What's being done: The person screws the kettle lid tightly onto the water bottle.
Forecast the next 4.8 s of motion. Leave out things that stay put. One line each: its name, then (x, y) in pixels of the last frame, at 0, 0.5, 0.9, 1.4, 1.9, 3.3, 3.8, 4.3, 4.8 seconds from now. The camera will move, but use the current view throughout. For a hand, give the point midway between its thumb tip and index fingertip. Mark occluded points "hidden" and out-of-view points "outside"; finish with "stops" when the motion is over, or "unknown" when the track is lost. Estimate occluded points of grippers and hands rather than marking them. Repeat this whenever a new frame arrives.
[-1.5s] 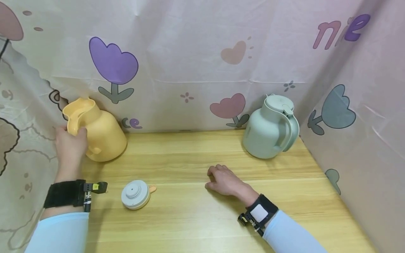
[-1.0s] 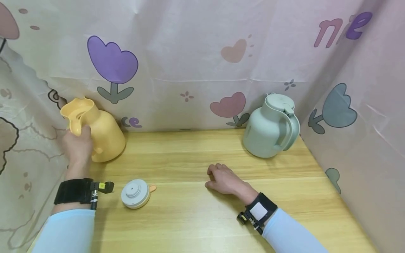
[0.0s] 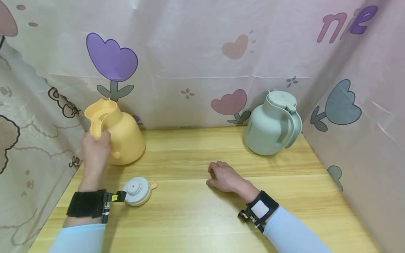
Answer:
yellow kettle: (119, 133) (137, 135) (150, 137) (161, 139) (171, 141) (182, 144) (186, 147) stops
left hand: (103, 134) (124, 135) (138, 140) (152, 143) (163, 146) (174, 150) (178, 153) (173, 150) (157, 158)

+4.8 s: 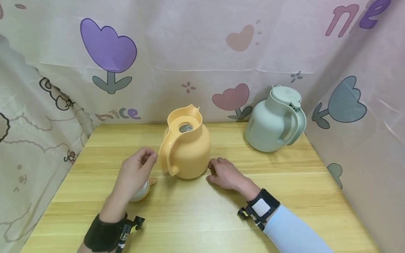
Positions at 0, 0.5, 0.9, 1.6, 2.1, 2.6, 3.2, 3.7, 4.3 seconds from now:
yellow and white kettle lid: (139, 191) (139, 191) (144, 186) (145, 183) (135, 170) hidden (189, 158) (195, 117) (186, 115)
left hand: (157, 155) (153, 179) (146, 183) (146, 177) (139, 160) (146, 157) (181, 153) (164, 136) (185, 148)
right hand: (211, 175) (211, 175) (211, 175) (212, 174) (213, 167) (211, 155) (191, 157) (195, 114) (184, 114)

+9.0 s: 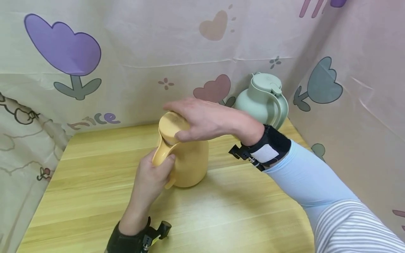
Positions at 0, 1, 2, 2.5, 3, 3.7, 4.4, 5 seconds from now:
right hand: (172, 121) (170, 123) (173, 126) (171, 128) (172, 127) (174, 127) (176, 128) (174, 123)

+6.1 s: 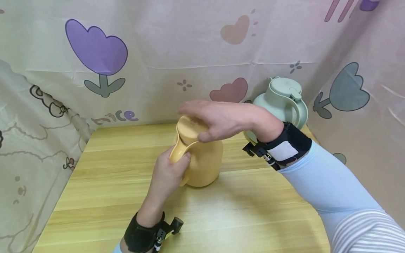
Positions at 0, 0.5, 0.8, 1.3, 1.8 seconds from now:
right hand: (191, 124) (189, 121) (194, 132) (192, 131) (191, 124)

